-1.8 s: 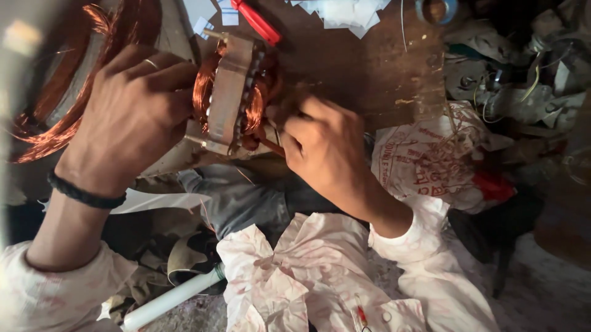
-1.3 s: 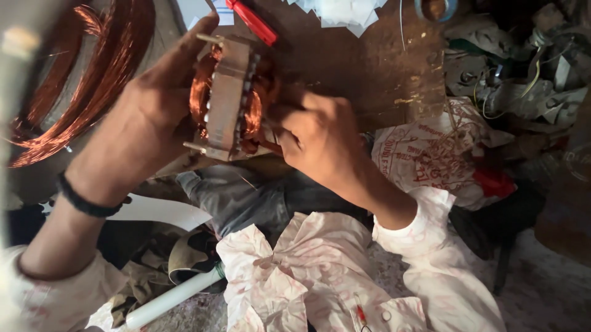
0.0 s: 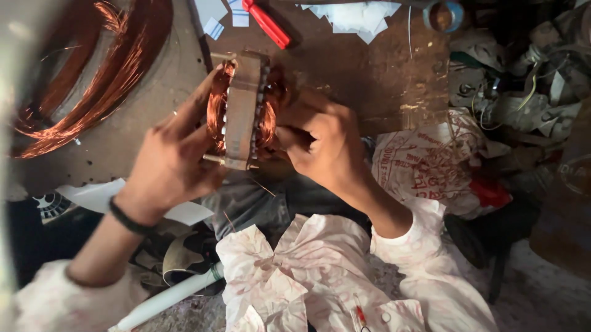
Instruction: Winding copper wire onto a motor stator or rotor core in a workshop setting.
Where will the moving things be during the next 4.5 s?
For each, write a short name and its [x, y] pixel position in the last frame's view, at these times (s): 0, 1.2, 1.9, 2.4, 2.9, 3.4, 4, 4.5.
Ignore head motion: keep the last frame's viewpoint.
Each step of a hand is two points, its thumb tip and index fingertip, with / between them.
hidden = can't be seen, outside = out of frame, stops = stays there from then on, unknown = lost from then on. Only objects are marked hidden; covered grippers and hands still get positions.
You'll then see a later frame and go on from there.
motor stator with copper windings: [242, 111] [249, 77] [242, 108] [239, 105] [242, 107] [243, 109] [234, 107] [227, 107]
small copper wire coil loop: hidden [327, 147] [332, 153] [287, 147] hidden hidden [299, 158] [278, 150]
small white insulation paper piece: hidden [375, 83] [393, 135] [334, 124] [265, 112] hidden hidden hidden
left hand: [232, 167]/[230, 134] [228, 148]/[230, 92] [256, 155]/[234, 103] [253, 160]/[240, 105] [255, 161]/[241, 107] [255, 164]/[239, 107] [243, 160]/[232, 108] [238, 158]/[198, 77]
right hand: [280, 130]/[277, 117] [376, 124]/[379, 85] [404, 127]/[397, 121] [290, 121]/[283, 113] [284, 123]/[282, 114] [280, 119]/[277, 114] [283, 111]/[287, 100] [282, 122]/[280, 103]

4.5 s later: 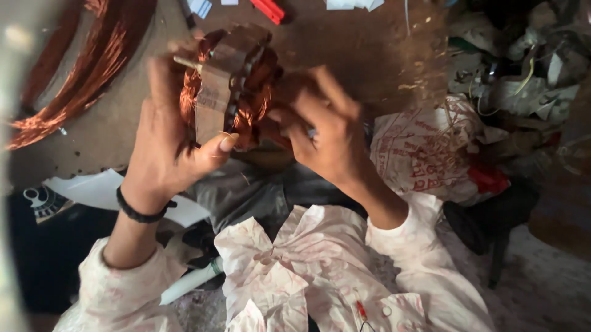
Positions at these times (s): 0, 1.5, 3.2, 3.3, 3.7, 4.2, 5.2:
motor stator with copper windings: [224, 88] [197, 115] [225, 116] stops
small copper wire coil loop: [277, 136] [298, 144] [341, 130] [348, 141] [353, 138] [352, 127] [324, 112]
left hand: [238, 141]/[193, 54] [224, 111]/[169, 60] [218, 239]/[228, 256] [296, 215]/[301, 224] [274, 220]/[284, 223] [336, 193]/[343, 181] [325, 224]/[291, 207]
right hand: [283, 105]/[282, 83] [298, 153]/[304, 107] [402, 188]/[387, 186] [377, 204]/[376, 190] [375, 201]/[375, 187] [375, 212]/[387, 204] [300, 130]/[267, 93]

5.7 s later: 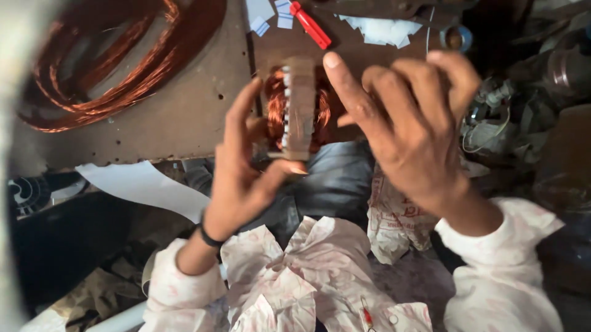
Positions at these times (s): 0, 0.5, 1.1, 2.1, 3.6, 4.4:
motor stator with copper windings: [297, 109] [296, 115] [295, 114] [289, 109] [279, 110] [280, 106]
left hand: [303, 166]/[248, 81] [180, 125]/[195, 117] [275, 142]/[282, 146] [272, 114]/[277, 110] [257, 112]/[260, 98] [253, 112]/[256, 101]
right hand: [344, 110]/[333, 69] [353, 82]/[317, 70] [329, 93]/[303, 73] [344, 121]/[349, 124] [333, 109]/[330, 118] [323, 118]/[324, 118]

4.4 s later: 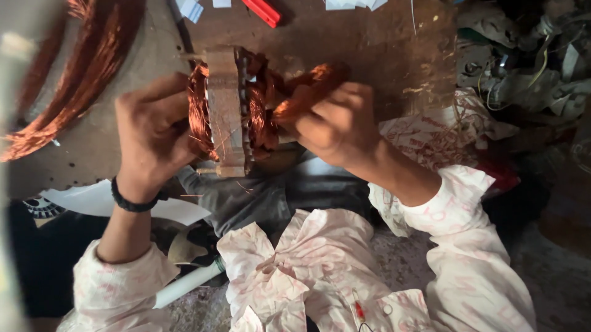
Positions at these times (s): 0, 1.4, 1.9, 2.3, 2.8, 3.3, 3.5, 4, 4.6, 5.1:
motor stator with copper windings: [228, 111] [227, 110] [226, 111] [224, 109] [228, 106] [227, 97] [225, 99] [231, 103] [241, 105] [240, 104]
small copper wire coil loop: [312, 90] [307, 90] [306, 90] [306, 97] [307, 96] [305, 95] [303, 91] [304, 80] [312, 76] [312, 76]
left hand: [203, 123]/[203, 110] [210, 121]/[214, 92] [213, 127]/[204, 105] [211, 116]/[210, 96] [206, 115]/[212, 94] [203, 110]/[210, 91] [209, 120]/[212, 95] [222, 130]/[221, 102] [214, 129]/[223, 103] [215, 126]/[221, 100]
right hand: [285, 111]/[285, 112] [288, 116]/[298, 123] [281, 113]/[281, 108] [279, 117]/[279, 111] [277, 115]/[277, 108] [301, 114]/[291, 110] [288, 107]/[281, 96] [259, 107]/[279, 84] [385, 43]/[387, 25] [379, 117]/[371, 107]

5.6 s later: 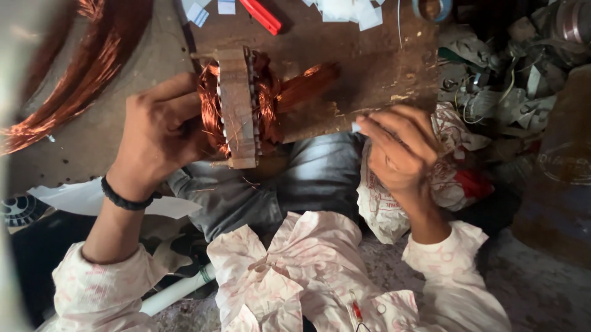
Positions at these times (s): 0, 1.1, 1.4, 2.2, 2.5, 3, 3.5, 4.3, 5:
motor stator with copper windings: [237, 108] [233, 112] [231, 113] [234, 111] [245, 115] [235, 113] [226, 103] [228, 105] [238, 109]
small copper wire coil loop: [307, 84] [306, 92] [304, 89] [302, 89] [308, 83] [298, 106] [287, 112] [280, 154] [287, 166]
left hand: [206, 127]/[218, 104] [201, 133]/[219, 103] [202, 137]/[214, 106] [206, 139]/[208, 111] [205, 141]/[218, 123] [196, 129]/[218, 114] [208, 112]/[214, 96] [196, 120]/[208, 79] [226, 118]/[240, 82]
right hand: [369, 122]/[358, 117] [288, 125]/[289, 116] [280, 121]/[286, 115] [265, 165]/[291, 148] [249, 164]/[263, 145] [301, 97]/[305, 50] [287, 135]/[293, 114] [285, 132]/[290, 128] [281, 131]/[275, 119]

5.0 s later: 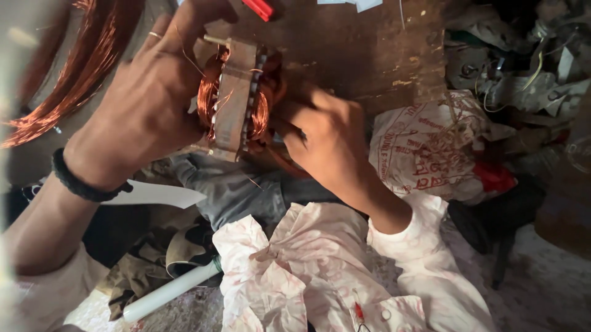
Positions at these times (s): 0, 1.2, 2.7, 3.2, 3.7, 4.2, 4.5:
motor stator with copper windings: [235, 100] [243, 107] [248, 97] [245, 100] [245, 98] [244, 96] [245, 93]
small copper wire coil loop: [286, 159] [281, 172] [290, 159] stops
left hand: [223, 109]/[234, 70] [213, 106]/[217, 86] [229, 116]/[217, 85] [208, 107]/[214, 84] [207, 102]/[201, 80] [210, 113]/[205, 84] [206, 103]/[223, 87]
right hand: [282, 122]/[275, 109] [285, 132]/[288, 127] [279, 137]/[278, 126] [312, 108]/[322, 105] [285, 118]/[292, 111] [289, 106]/[291, 94] [290, 118]/[291, 121]

